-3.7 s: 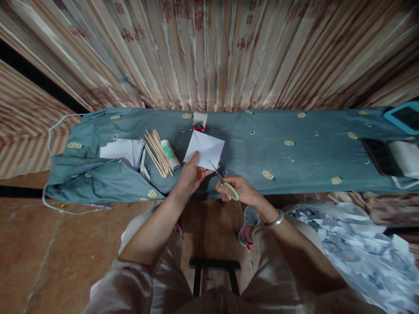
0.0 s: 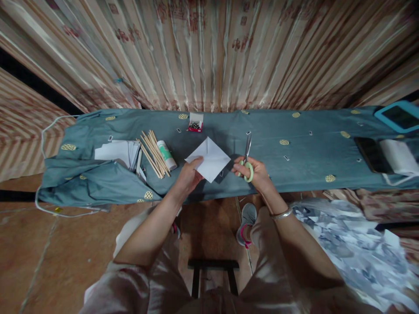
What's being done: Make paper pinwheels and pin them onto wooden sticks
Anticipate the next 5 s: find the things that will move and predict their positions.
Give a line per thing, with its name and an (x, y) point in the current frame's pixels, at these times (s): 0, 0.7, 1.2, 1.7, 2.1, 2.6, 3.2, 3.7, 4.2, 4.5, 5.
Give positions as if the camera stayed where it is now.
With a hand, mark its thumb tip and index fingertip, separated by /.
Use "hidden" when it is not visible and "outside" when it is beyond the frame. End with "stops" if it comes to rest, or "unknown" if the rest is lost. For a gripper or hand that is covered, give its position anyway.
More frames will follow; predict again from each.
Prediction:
white paper square with diagonal cuts: (208, 159) (217, 157) (208, 158) (200, 152) (203, 153) (203, 153) (203, 153) (205, 154) stops
green-handled scissors: (246, 160) (243, 159) (232, 165) (223, 181) stops
left hand: (204, 159)/(207, 156) (213, 161)/(221, 161) (207, 160)/(209, 157) (198, 155)/(205, 151) (202, 156)/(206, 150) (202, 157)/(206, 150) (201, 157)/(206, 151) (202, 158)/(207, 151) stops
right hand: (233, 166)/(235, 164) (229, 164)/(233, 160) (220, 167)/(223, 169) (216, 189)/(220, 196) (215, 187)/(221, 196) (214, 189)/(218, 194) stops

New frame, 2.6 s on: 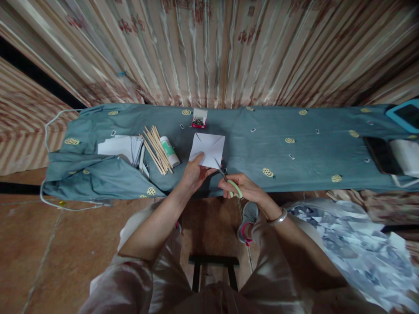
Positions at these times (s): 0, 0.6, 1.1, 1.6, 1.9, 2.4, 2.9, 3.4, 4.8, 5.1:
white paper square with diagonal cuts: (207, 150) (207, 150) (208, 151) (209, 152) (210, 152) (211, 152) (211, 153) (211, 153) (191, 149) (192, 148)
green-handled scissors: (226, 178) (225, 178) (225, 178) (224, 177) (224, 177) (225, 177) (225, 177) (225, 177) (225, 163) (218, 161)
left hand: (206, 153)/(209, 147) (205, 154)/(210, 147) (206, 154)/(211, 147) (208, 155)/(212, 148) (208, 155)/(212, 149) (208, 156)/(212, 150) (209, 156)/(212, 149) (209, 155)/(213, 150) (190, 151)/(189, 145) (196, 150)/(194, 148)
right hand: (217, 187)/(221, 191) (217, 187)/(221, 190) (217, 187)/(221, 189) (217, 187)/(221, 189) (217, 186)/(221, 189) (217, 186)/(222, 189) (217, 185)/(221, 188) (216, 185)/(222, 188) (225, 167)/(229, 162) (206, 161)/(203, 157)

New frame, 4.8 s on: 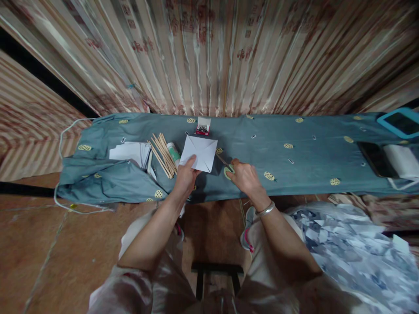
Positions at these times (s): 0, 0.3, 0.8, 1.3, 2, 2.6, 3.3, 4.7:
white paper square with diagonal cuts: (198, 154) (200, 152) (204, 152) (230, 162) (233, 164) (235, 161) stops
green-handled scissors: (228, 167) (222, 165) (210, 162) (199, 159) stops
green and white glue tube: (174, 154) (174, 154) (174, 154) (174, 154) (177, 154) (207, 158) (238, 163) (231, 166)
white glue cap: (180, 166) (180, 166) (180, 166) (180, 166) (183, 163) (199, 167) (223, 172) (220, 177)
left hand: (196, 155)/(195, 150) (202, 154)/(200, 153) (209, 159)/(203, 156) (224, 167)/(220, 160) (189, 163)/(181, 148) (205, 165)/(206, 155) (229, 177)/(226, 170) (229, 177)/(225, 187)
right hand: (228, 171)/(232, 166) (210, 165)/(208, 162) (215, 156)/(210, 159) (240, 154)/(236, 154) (247, 154)/(246, 148) (221, 171)/(219, 152) (238, 160)/(235, 159) (231, 162)/(227, 165)

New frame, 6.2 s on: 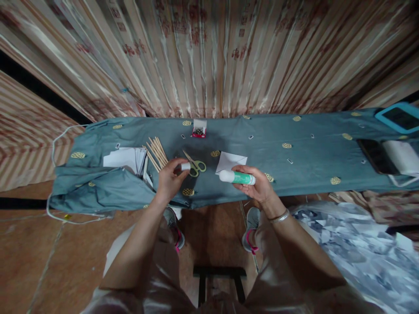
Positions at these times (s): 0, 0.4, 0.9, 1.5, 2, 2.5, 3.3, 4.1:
green and white glue tube: (238, 178) (252, 158) (248, 155) (245, 161) (242, 162) (239, 161) (234, 164) (237, 167)
white glue cap: (185, 167) (174, 164) stops
left hand: (190, 170)/(188, 163) (197, 170)/(202, 159) (224, 178)/(229, 176) (226, 191)/(231, 186) (231, 197)/(234, 184) (233, 199)/(234, 184) stops
right hand: (241, 167)/(234, 171) (256, 160)/(252, 153) (247, 147)/(245, 156) (236, 163)/(241, 166) (232, 166)/(239, 168) (230, 167)/(235, 167) (226, 171)/(231, 168) (229, 173)/(235, 170)

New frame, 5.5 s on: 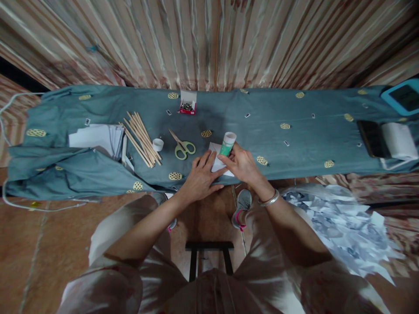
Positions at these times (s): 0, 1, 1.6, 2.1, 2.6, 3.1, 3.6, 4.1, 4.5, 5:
green and white glue tube: (227, 147) (226, 145) (229, 141) (243, 138) (237, 141) (229, 143) (218, 146) (216, 148) (212, 149) (194, 150)
white glue cap: (158, 145) (158, 145) (158, 145) (158, 145) (168, 147) (178, 149) (192, 154) (193, 156) (194, 156) (180, 159)
left hand: (224, 186)/(228, 169) (223, 186)/(228, 167) (223, 186)/(228, 168) (223, 186)/(228, 168) (180, 151)/(171, 128) (180, 152)/(181, 143) (198, 158)/(198, 146) (198, 160)/(198, 147) (198, 161)/(198, 148) (191, 160)/(190, 149)
right hand: (218, 155)/(223, 151) (216, 153)/(222, 150) (220, 150)/(226, 147) (232, 141)/(234, 145) (236, 135)/(230, 143) (229, 138)/(226, 142) (222, 143)/(221, 145) (219, 143)/(217, 146) (214, 144)/(212, 147) (190, 146)/(194, 149)

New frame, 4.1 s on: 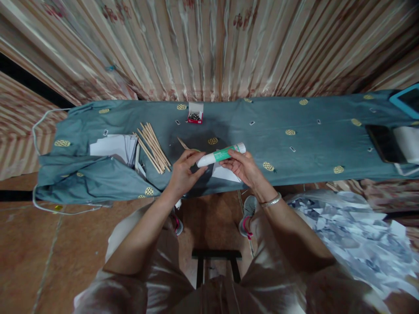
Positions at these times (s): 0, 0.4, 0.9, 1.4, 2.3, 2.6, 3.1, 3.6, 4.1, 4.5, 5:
green-handled scissors: (188, 150) (188, 150) (188, 150) (190, 155) (248, 145) stops
green and white glue tube: (223, 154) (220, 155) (203, 157) (175, 141) (195, 146) (193, 148) stops
white glue cap: (202, 162) (202, 162) (189, 166) hidden hidden (183, 157) stops
left hand: (206, 166)/(206, 154) (206, 167)/(206, 155) (200, 166)/(199, 156) (177, 152)/(174, 147) (206, 164)/(198, 143) (228, 183)/(231, 176) (225, 180)/(226, 180) stops
right hand: (226, 150)/(224, 153) (222, 151)/(220, 154) (199, 154)/(202, 156) (193, 160)/(195, 157) (248, 176)/(238, 165) (240, 183)/(231, 170) (236, 184)/(233, 173) (232, 176)/(231, 179) stops

